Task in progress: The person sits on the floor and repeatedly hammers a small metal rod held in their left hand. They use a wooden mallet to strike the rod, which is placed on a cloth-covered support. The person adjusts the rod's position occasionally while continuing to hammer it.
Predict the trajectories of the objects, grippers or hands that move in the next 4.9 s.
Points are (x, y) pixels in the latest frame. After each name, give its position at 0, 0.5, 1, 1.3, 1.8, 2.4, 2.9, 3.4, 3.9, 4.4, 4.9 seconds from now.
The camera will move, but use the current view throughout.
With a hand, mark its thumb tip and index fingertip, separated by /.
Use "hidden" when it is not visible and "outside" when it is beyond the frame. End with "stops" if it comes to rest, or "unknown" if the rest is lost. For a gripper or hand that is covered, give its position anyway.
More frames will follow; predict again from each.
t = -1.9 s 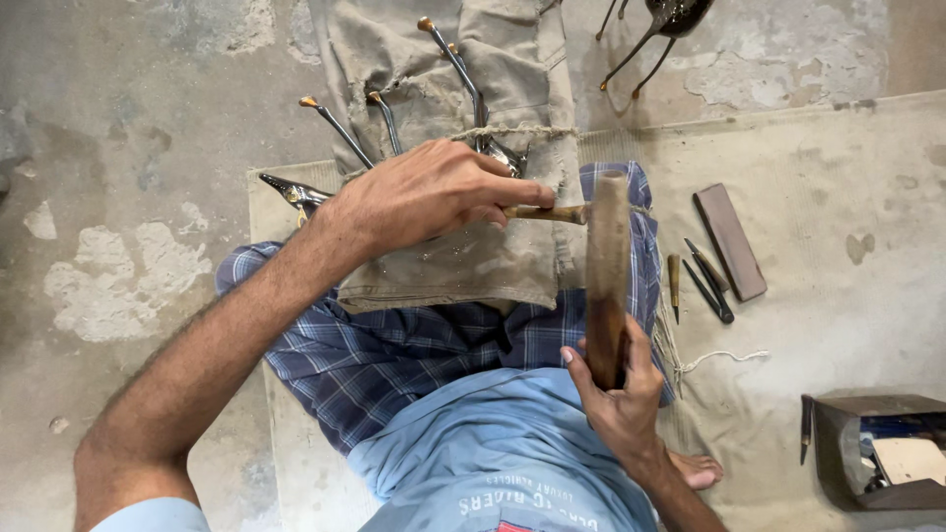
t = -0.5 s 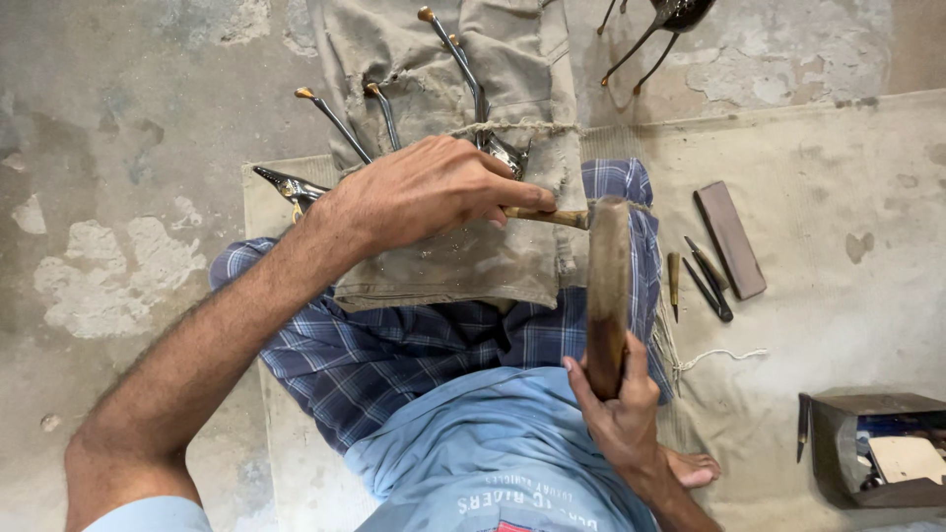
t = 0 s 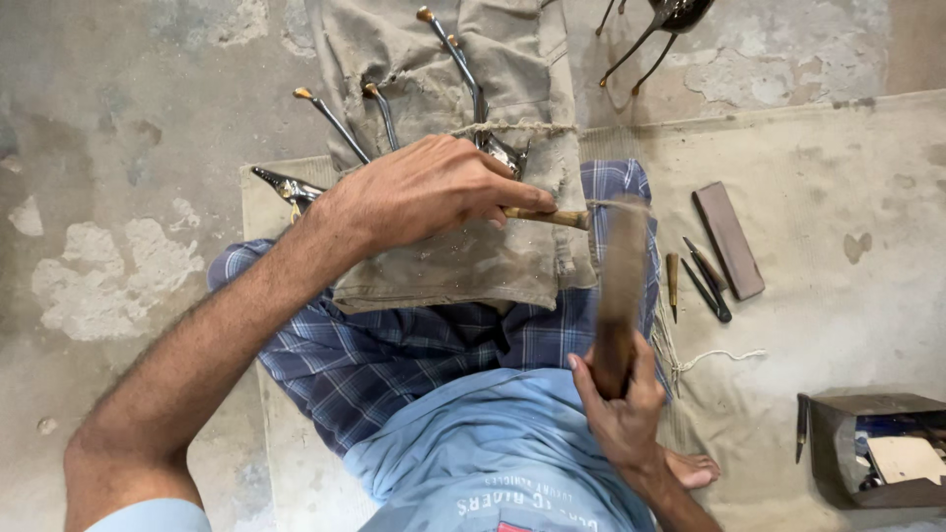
wooden mallet stick: (621, 303) (647, 309) (631, 276) (617, 279) (712, 332) (657, 235) (623, 232) (638, 214) (679, 247) (627, 234) (642, 228)
small metal rod (chisel): (541, 216) (543, 217) (541, 200) (540, 206) (518, 188) (522, 201) (517, 195) stops
left hand: (497, 205)/(552, 193) (503, 209)/(554, 194) (503, 216)/(551, 181) (492, 203)/(552, 185) (477, 217)/(522, 173) (482, 202)/(525, 188) (479, 211)/(519, 183) (484, 214)/(518, 184) (483, 212)/(518, 184) (483, 210)/(524, 182) (477, 207)/(522, 181)
right hand: (576, 361)/(613, 338) (578, 358)/(624, 325) (588, 350)/(626, 313) (593, 346)/(632, 324) (603, 334)/(632, 303) (624, 283)/(663, 263) (625, 295)/(651, 255) (645, 279)/(684, 223) (658, 279)/(699, 239) (659, 287)/(700, 232) (659, 292)/(696, 235)

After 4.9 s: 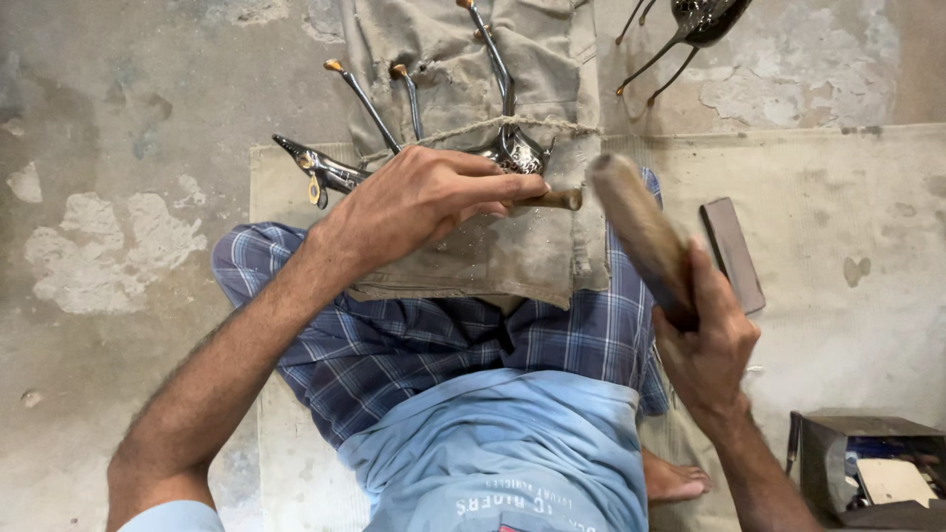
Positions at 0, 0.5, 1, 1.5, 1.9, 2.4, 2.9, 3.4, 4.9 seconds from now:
wooden mallet stick: (650, 244) (785, 261) (614, 167) (535, 95) (525, 101) (512, 89) (497, 73) (486, 44) (537, 94)
small metal rod (chisel): (541, 199) (438, 149) (394, 178) (389, 175) (396, 175) stops
left hand: (496, 211)/(544, 189) (446, 184)/(432, 124) (432, 203)/(374, 156) (431, 199)/(365, 157) (434, 196)/(372, 159) (433, 196)/(378, 158) (434, 198)/(381, 157) (432, 198)/(378, 151) (430, 196)/(372, 155)
right hand: (662, 308)/(704, 254) (654, 307)/(705, 262) (661, 222)/(663, 145) (624, 136)/(567, 47) (617, 102)/(507, 32) (616, 91)/(516, 25) (614, 88)/outside (615, 94)/outside (652, 93)/(529, 24)

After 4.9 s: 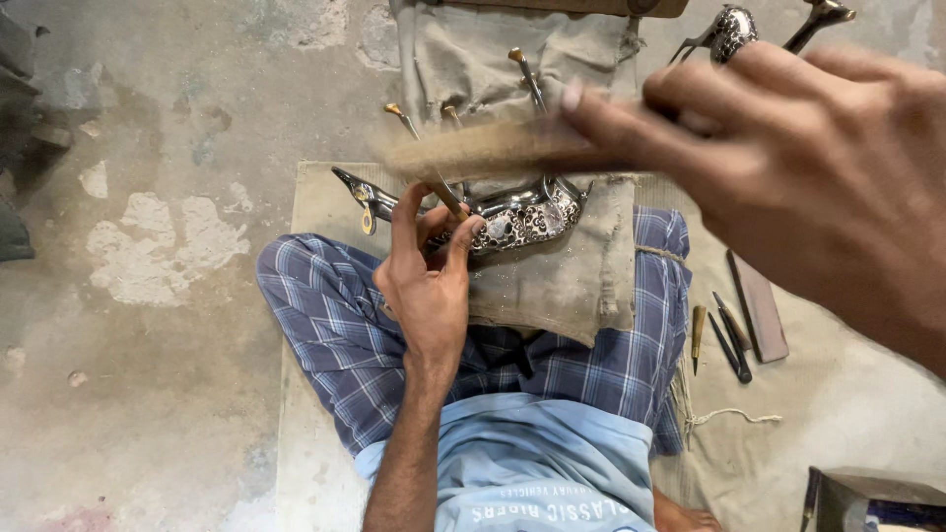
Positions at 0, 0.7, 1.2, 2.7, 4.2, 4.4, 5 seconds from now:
wooden mallet stick: (584, 142) (809, 273) (701, 295) (633, 254) (673, 241) (663, 242) (656, 256)
small metal rod (chisel): (448, 198) (511, 198) (550, 236) (543, 213) stops
left hand: (472, 222)/(425, 182) (502, 231)/(515, 172) (513, 256)/(561, 228) (510, 246)/(548, 202) (516, 242)/(551, 201) (515, 241)/(553, 202) (513, 244)/(553, 209)
right hand: (684, 148)/(584, 86) (683, 303)/(713, 276) (632, 353)/(665, 335) (658, 325)/(674, 261) (698, 309)/(727, 244) (694, 309)/(718, 248) (678, 327)/(701, 251)

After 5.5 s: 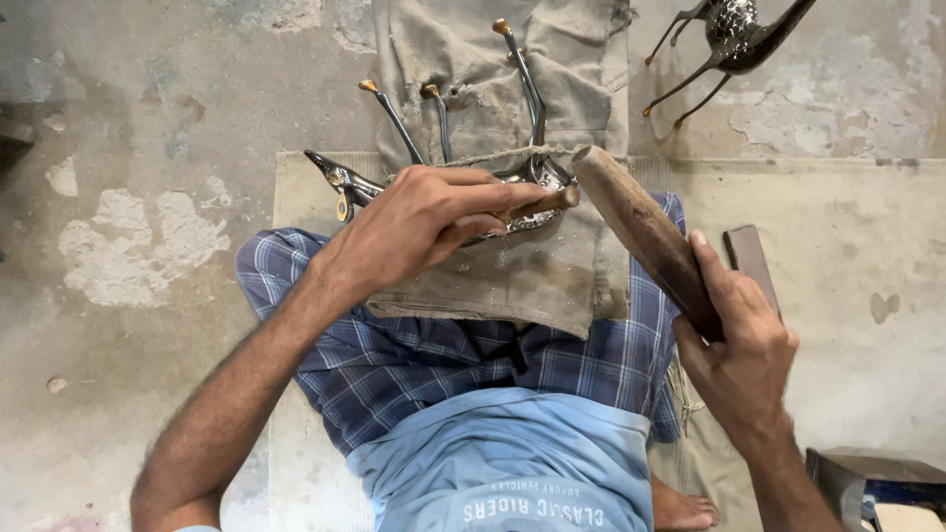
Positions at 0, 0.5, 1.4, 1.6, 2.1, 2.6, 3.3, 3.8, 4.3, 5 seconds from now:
wooden mallet stick: (653, 244) (675, 233) (658, 246) (698, 233) (657, 221) (678, 233) (663, 228) (661, 215) (675, 219) (685, 218)
left hand: (491, 235)/(545, 193) (500, 244)/(536, 206) (498, 218)/(551, 203) (497, 229)/(520, 184) (494, 228)/(520, 190) (493, 227)/(522, 193) (497, 227)/(525, 190) (497, 227)/(523, 192) (499, 226)/(530, 190) (500, 233)/(532, 195)
right hand: (685, 322)/(703, 249) (651, 307)/(687, 264) (676, 306)/(702, 247) (684, 293)/(737, 231) (715, 281)/(706, 222) (739, 257)/(744, 215) (733, 265)/(732, 228) (731, 268)/(755, 220) (738, 278)/(744, 223) (721, 278)/(744, 228)

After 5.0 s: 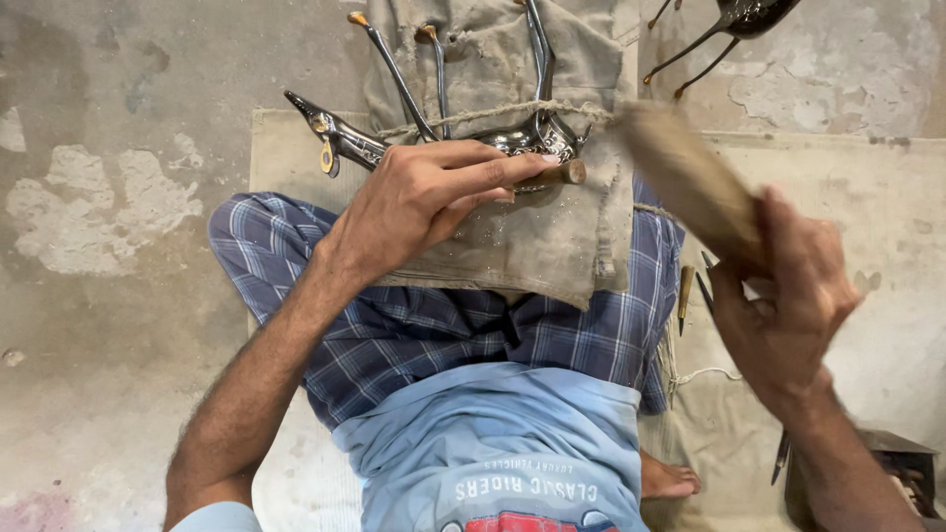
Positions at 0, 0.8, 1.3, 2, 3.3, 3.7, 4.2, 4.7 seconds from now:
wooden mallet stick: (698, 192) (770, 226) (744, 200) (699, 164) (691, 143) (711, 103) (692, 139) (705, 143)
small metal rod (chisel): (547, 176) (519, 159) (519, 174) (493, 158) (492, 159) (496, 148) (502, 152) (507, 155)
left hand: (508, 203)/(546, 161) (496, 188)/(506, 136) (497, 194)/(512, 152) (495, 183)/(494, 129) (499, 182)/(485, 133) (500, 179)/(487, 121) (502, 180)/(495, 123) (504, 183)/(498, 131)
right hand: (727, 255)/(761, 204) (643, 280)/(656, 254) (746, 236)/(833, 175) (763, 225)/(775, 143) (818, 182)/(781, 105) (790, 180)/(800, 68) (804, 188)/(772, 96) (791, 202)/(789, 91)

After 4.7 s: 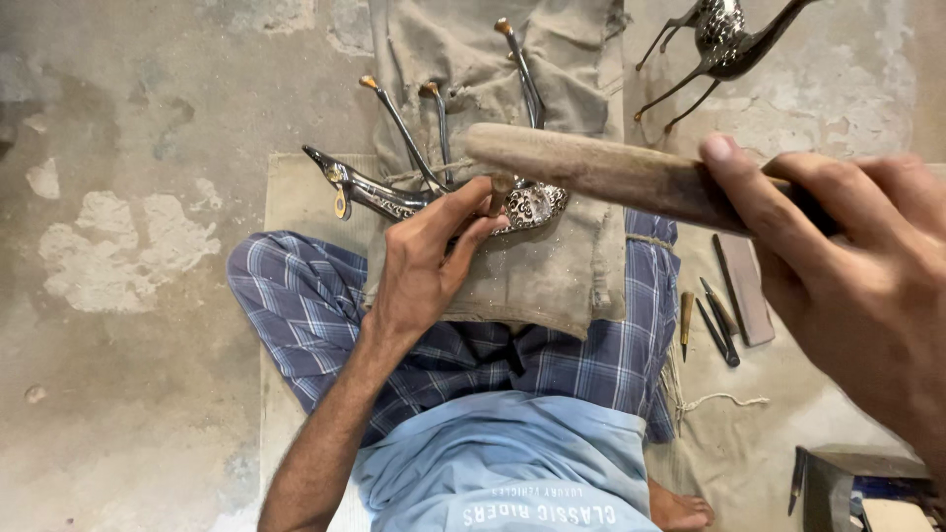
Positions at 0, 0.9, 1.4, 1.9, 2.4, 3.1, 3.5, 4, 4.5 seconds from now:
wooden mallet stick: (665, 185) (679, 170) (653, 147) (653, 128) (659, 109) (678, 111) (660, 152) (693, 141) (666, 105)
small metal rod (chisel): (498, 198) (477, 180) (477, 180) (481, 182) (485, 183) (492, 183) (492, 183) (495, 182) (475, 178)
left hand: (496, 222)/(489, 178) (489, 216)/(469, 155) (490, 214)/(470, 157) (489, 217)/(472, 161) (490, 218)/(474, 161) (486, 218)/(479, 165) (489, 219)/(481, 162) (488, 221)/(485, 162) (487, 216)/(467, 157)
right hand: (744, 233)/(725, 142) (742, 216)/(707, 147) (746, 189)/(695, 92) (735, 197)/(709, 85) (738, 197)/(730, 76) (740, 198)/(744, 79) (740, 211)/(726, 122) (726, 209)/(745, 98) (737, 176)/(739, 70)

